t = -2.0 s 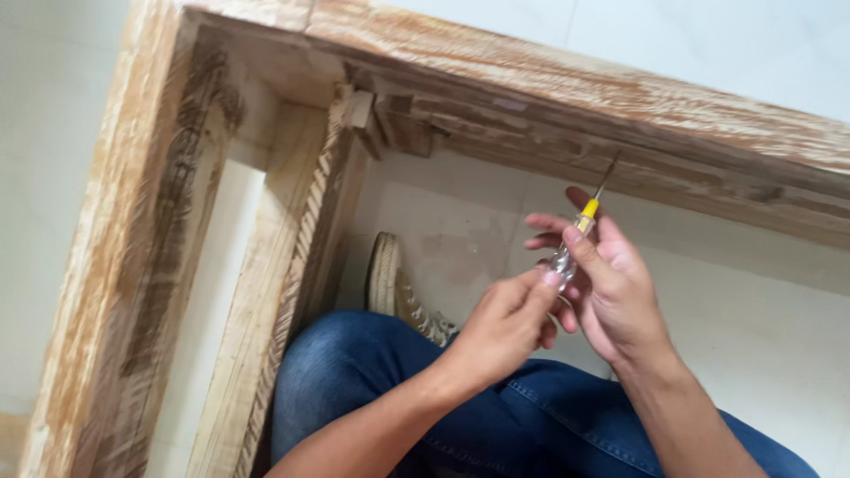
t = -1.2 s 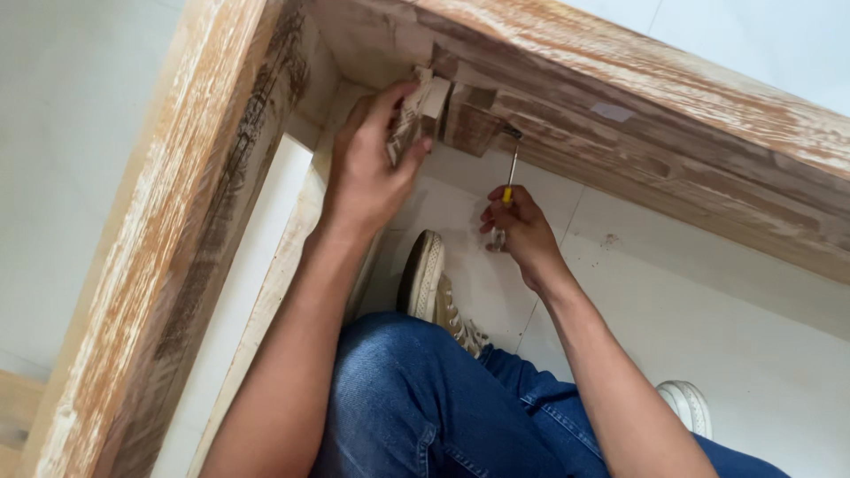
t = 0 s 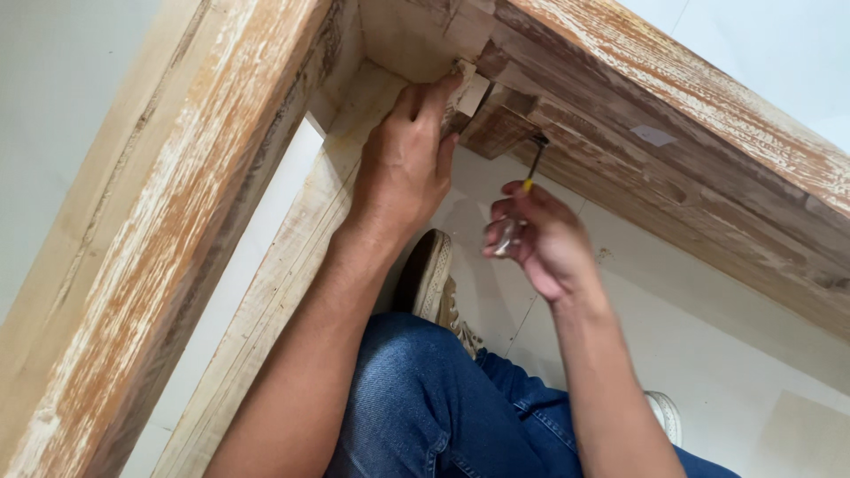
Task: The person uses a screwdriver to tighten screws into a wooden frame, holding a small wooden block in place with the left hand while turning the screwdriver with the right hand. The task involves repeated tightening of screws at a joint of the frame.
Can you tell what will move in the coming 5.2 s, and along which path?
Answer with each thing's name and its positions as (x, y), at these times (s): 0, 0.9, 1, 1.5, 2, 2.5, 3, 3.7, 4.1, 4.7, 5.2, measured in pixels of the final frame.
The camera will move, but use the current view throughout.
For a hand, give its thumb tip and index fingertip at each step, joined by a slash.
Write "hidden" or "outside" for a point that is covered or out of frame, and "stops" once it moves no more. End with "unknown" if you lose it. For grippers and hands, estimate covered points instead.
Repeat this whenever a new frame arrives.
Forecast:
screwdriver with clear and yellow handle: (514, 219) hidden hidden hidden (561, 185) (529, 223) (522, 192) (537, 183) (530, 188) (520, 195) (520, 195)
small yellow screwdriver collar: (526, 186) hidden hidden hidden hidden (536, 174) (527, 184) (539, 173) (532, 177) (524, 183) (524, 183)
left hand: (449, 135)/(458, 76) (447, 137)/(459, 75) (447, 137)/(458, 75) (428, 139)/(452, 72) (444, 133)/(456, 67) (452, 129)/(460, 70) (456, 136)/(462, 71) (449, 136)/(458, 69) stops
right hand: (512, 196)/(504, 195) (596, 173)/(582, 153) (615, 154)/(610, 126) (569, 87)/(636, 48) (546, 186)/(570, 179) (495, 215)/(516, 209) (472, 205)/(493, 236) (498, 226)/(508, 257) (509, 201)/(515, 234) (476, 231)/(478, 258) (588, 123)/(559, 200)

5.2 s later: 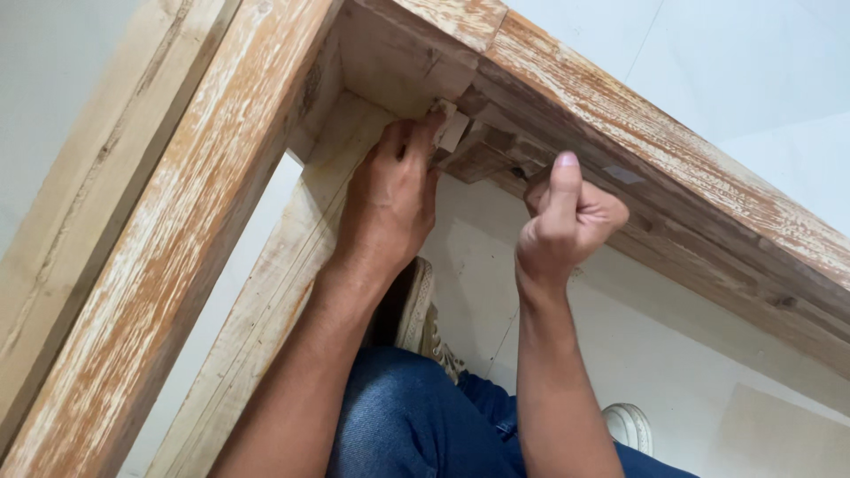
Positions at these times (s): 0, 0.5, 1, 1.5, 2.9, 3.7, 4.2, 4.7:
screwdriver with clear and yellow handle: (502, 228) (501, 227) (513, 223) (525, 218) (522, 210) hidden hidden (524, 217)
metal screwdriver shaft: (512, 191) (511, 191) (522, 191) (534, 190) (523, 184) (533, 183) (534, 183) (530, 189)
small yellow screwdriver collar: (505, 217) (505, 216) (516, 213) (528, 210) (522, 203) hidden hidden (525, 209)
left hand: (430, 172)/(441, 111) (433, 168)/(441, 107) (434, 168)/(444, 109) (450, 180)/(479, 140) (403, 191)/(466, 137) (397, 198)/(471, 146) (404, 191)/(470, 140) (405, 190)/(468, 141)
right hand: (566, 165)/(540, 236) (459, 255)/(462, 286) (551, 179)/(529, 243) (491, 241)/(493, 284) (518, 236)/(501, 274) (545, 204)/(521, 252) (529, 206)/(511, 251) (506, 240)/(494, 282)

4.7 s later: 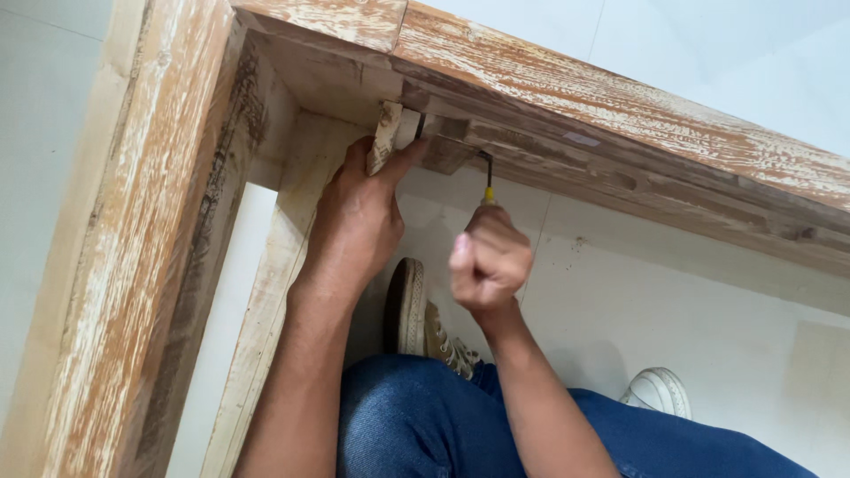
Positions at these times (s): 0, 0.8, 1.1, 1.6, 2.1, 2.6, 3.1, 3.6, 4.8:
screwdriver with clear and yellow handle: (489, 202) (492, 198) (493, 197) (495, 189) (497, 183) (512, 320) (597, 289) (556, 263) (505, 280)
metal screwdriver shaft: (489, 173) (492, 170) (494, 171) (496, 165) (495, 161) (518, 222) (541, 280) (505, 255) (474, 222)
small yellow screwdriver collar: (489, 194) (492, 191) (494, 190) (495, 182) (497, 177) (497, 297) (567, 284) (527, 258) (494, 260)
left hand: (371, 198)/(421, 136) (372, 198)/(420, 138) (374, 196)/(424, 137) (377, 189)/(423, 135) (376, 191)/(423, 133) (455, 209)/(475, 160) (542, 288)/(528, 289) (504, 257)/(498, 259) (501, 260)/(511, 251)
right hand: (474, 229)/(474, 274) (478, 196)/(488, 248) (466, 247)/(483, 271) (474, 206)/(484, 263) (481, 195)/(492, 257) (519, 405)/(532, 420) (699, 254)/(692, 314) (635, 229)/(641, 282) (496, 276)/(468, 273)

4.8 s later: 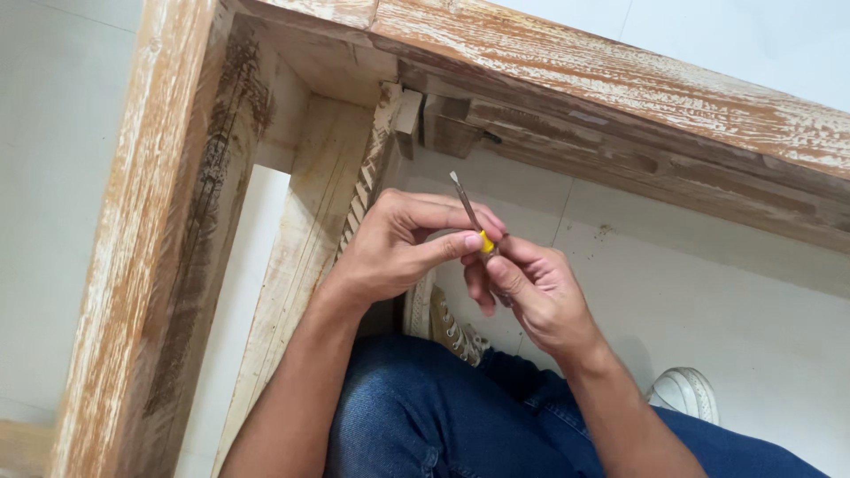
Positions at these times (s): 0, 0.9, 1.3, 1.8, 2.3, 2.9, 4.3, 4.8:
screwdriver with clear and yellow handle: (495, 263) (513, 229) (529, 238) (514, 222) (511, 225) (511, 231) (522, 226) (535, 239)
metal screwdriver shaft: (465, 202) (497, 162) (497, 166) (484, 156) (508, 163) (513, 184) (629, 186) (644, 245)
small yellow screwdriver collar: (485, 242) hidden hidden hidden (509, 195) (511, 213) (481, 208) (489, 214)
left hand: (487, 241)/(498, 232) (522, 202)/(530, 213) (527, 195)/(555, 201) (518, 183)/(525, 188) (534, 218)/(519, 186) (520, 221)/(524, 205) (513, 229)/(492, 220) (534, 245)/(494, 238)
right hand: (490, 258)/(462, 255) (503, 225)/(486, 248) (533, 218)/(509, 234) (503, 216)/(497, 203) (491, 224)/(497, 210) (490, 235)/(482, 216) (651, 159)/(618, 178) (721, 235)/(633, 239)

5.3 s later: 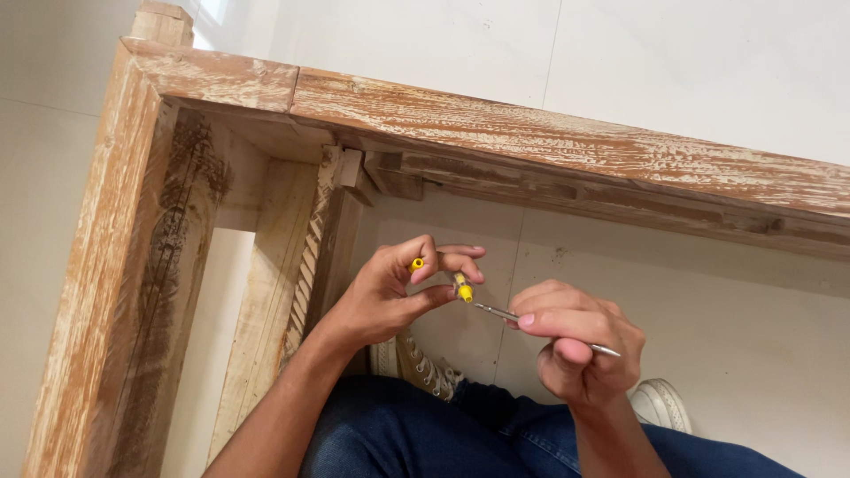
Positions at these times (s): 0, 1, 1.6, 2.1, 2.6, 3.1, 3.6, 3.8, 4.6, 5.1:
screwdriver with clear and yellow handle: (461, 284) (452, 260) (451, 263) (446, 274) (434, 288) (424, 308) (441, 281) hidden hidden hidden
metal screwdriver shaft: (545, 327) (500, 239) (494, 235) (493, 236) (468, 241) (457, 247) (466, 254) (466, 258) (457, 238) (458, 248)
small yellow screwdriver collar: (417, 264) (416, 256) (419, 250) (424, 246) (426, 238) (418, 241) (430, 235) (434, 240) (486, 223) (471, 234)
left hand: (458, 287)/(414, 282) (456, 266)/(420, 278) (454, 256)/(424, 264) (456, 253)/(433, 253) (447, 250)/(440, 243) (448, 256)/(433, 242) (445, 267)/(444, 244) (442, 270)/(442, 244) (445, 255)/(458, 243) (450, 263)/(463, 242)
right hand: (576, 347)/(533, 325) (495, 226)/(469, 244) (501, 218)/(485, 236) (494, 220)/(481, 239) (456, 234)/(448, 253) (447, 241)/(440, 262) (432, 243)/(442, 214) (438, 242)/(440, 225) (484, 227)/(491, 210) (471, 242)/(475, 219)

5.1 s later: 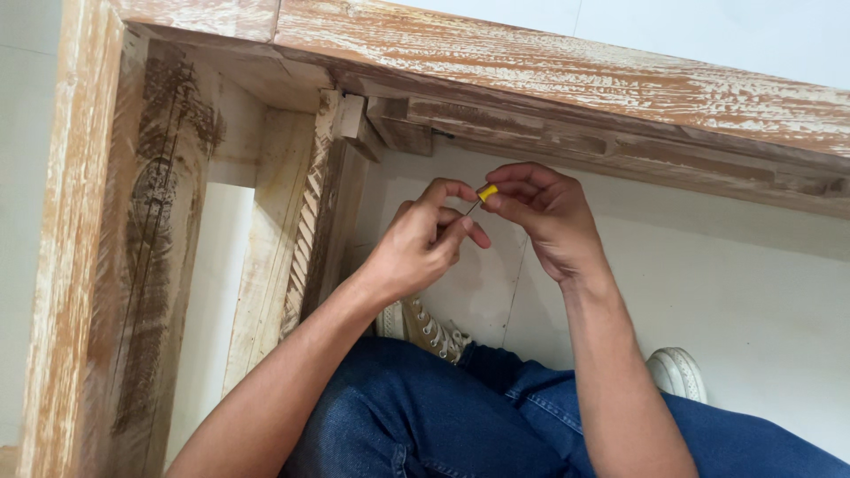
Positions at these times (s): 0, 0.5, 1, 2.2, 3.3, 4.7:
screwdriver with clear and yellow handle: hidden hidden (429, 266) (392, 304) stops
metal screwdriver shaft: (473, 207) (477, 205) (470, 211) (424, 242) stops
small yellow screwdriver collar: (487, 193) (469, 214) (463, 222) (408, 274) hidden hidden
left hand: (464, 223)/(479, 201) (461, 226)/(481, 186) (457, 191)/(471, 204) (421, 258)/(433, 273) (420, 256)/(429, 270) (424, 258)/(407, 278)
right hand: (487, 201)/(492, 175) (478, 207)/(476, 195) (468, 209)/(471, 200) (417, 236)/(415, 240) (417, 231)/(418, 245) (418, 232)/(420, 245)

